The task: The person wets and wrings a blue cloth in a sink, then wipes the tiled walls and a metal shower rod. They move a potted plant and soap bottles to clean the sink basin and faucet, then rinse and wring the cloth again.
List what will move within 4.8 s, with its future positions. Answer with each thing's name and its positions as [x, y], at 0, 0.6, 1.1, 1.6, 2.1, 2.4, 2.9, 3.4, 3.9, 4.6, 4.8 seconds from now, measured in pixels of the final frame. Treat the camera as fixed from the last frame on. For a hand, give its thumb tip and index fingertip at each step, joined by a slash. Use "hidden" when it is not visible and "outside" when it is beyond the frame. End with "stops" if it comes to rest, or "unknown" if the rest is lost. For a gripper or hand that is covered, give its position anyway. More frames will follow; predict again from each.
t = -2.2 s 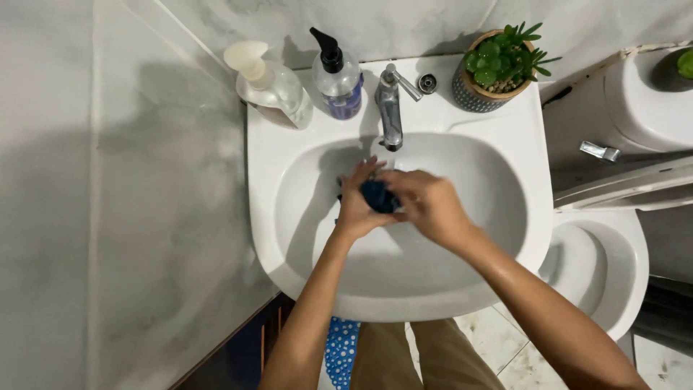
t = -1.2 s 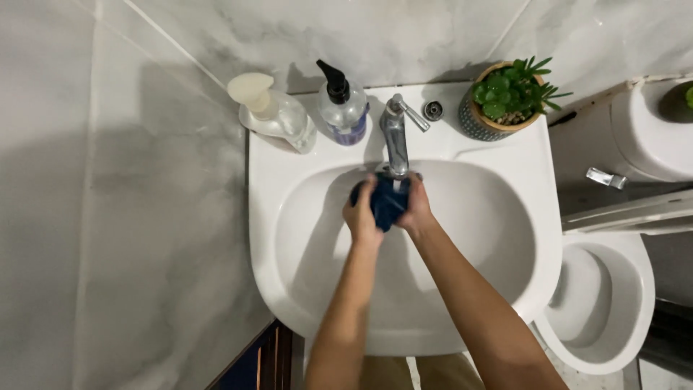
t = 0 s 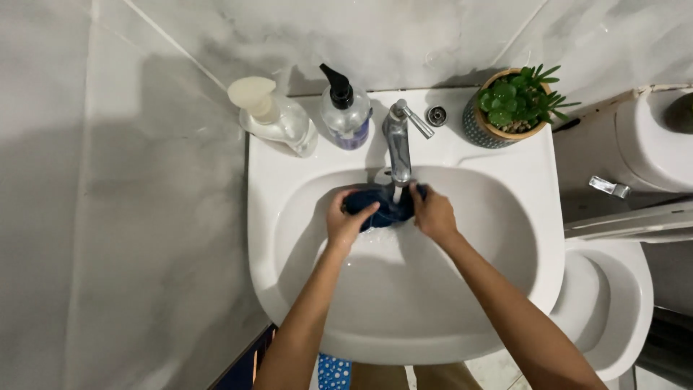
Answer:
dark blue cloth: [383, 207] [419, 210] [408, 213] [377, 220] [411, 200] [378, 202] [394, 213] [390, 203] [398, 208] [389, 239] [387, 254]
left hand: [381, 207]/[358, 191] [437, 237]/[414, 197] [388, 216]/[379, 203] [368, 230]/[347, 201] [408, 231]/[390, 220] [393, 200]/[371, 182] [411, 234]/[396, 201] [396, 191]/[356, 184] [407, 198]/[393, 203] [435, 208]/[423, 201] [406, 242]/[414, 227]
right hand: [410, 185]/[415, 199] [395, 228]/[410, 202] [451, 215]/[448, 198] [398, 229]/[398, 214] [437, 199]/[432, 186] [412, 211]/[409, 216] [414, 186]/[392, 199] [421, 195]/[416, 205] [421, 181]/[414, 192] [389, 253]/[389, 235] [385, 253]/[389, 250]

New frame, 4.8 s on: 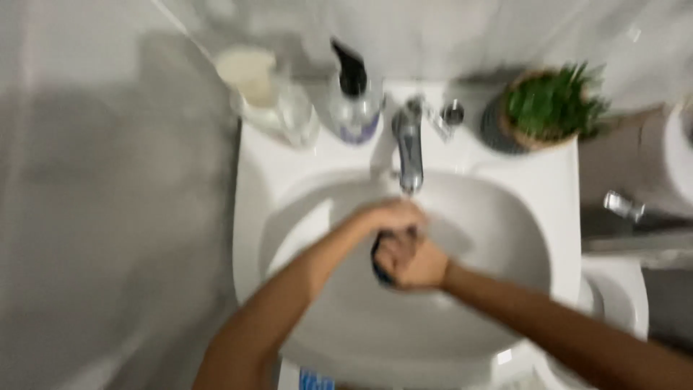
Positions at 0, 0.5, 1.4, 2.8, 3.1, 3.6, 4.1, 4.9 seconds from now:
dark blue cloth: [383, 258] [391, 257] [411, 247] [403, 295] [398, 293] [408, 265] [398, 250] [455, 285]
chrome faucet lever: [434, 119] [432, 116] [414, 119] stops
left hand: [403, 246]/[413, 231] [381, 196]/[374, 212] [427, 252]/[414, 282] [434, 260]/[426, 280] [433, 269]/[426, 287] [422, 231]/[419, 253] [389, 203]/[386, 215] [454, 287]/[437, 243]
right hand: [382, 257]/[386, 254] [426, 125]/[455, 89] [434, 198]/[395, 220] [371, 343]/[382, 342] [372, 348]/[377, 343] [366, 305]/[388, 312] [430, 231]/[429, 246] [516, 224]/[492, 255]

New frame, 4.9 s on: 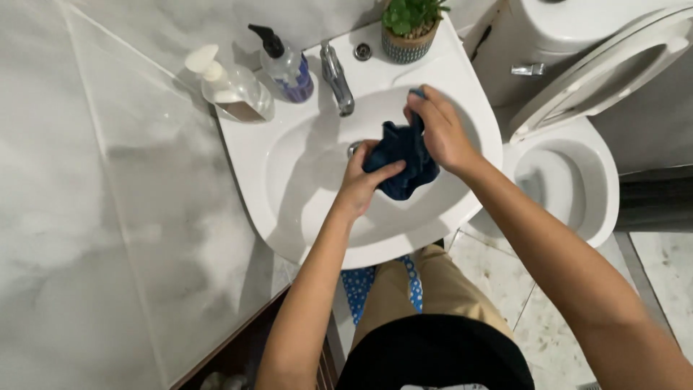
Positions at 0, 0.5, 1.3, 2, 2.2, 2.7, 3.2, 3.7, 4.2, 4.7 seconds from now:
dark blue cloth: [403, 160] [429, 135] outside outside outside outside outside outside outside hidden
left hand: [407, 166]/[388, 146] [418, 145]/[408, 154] outside outside outside outside outside outside unknown
right hand: [411, 93]/[408, 122] [460, 71]/[456, 70] [682, 291]/outside outside outside outside outside outside unknown

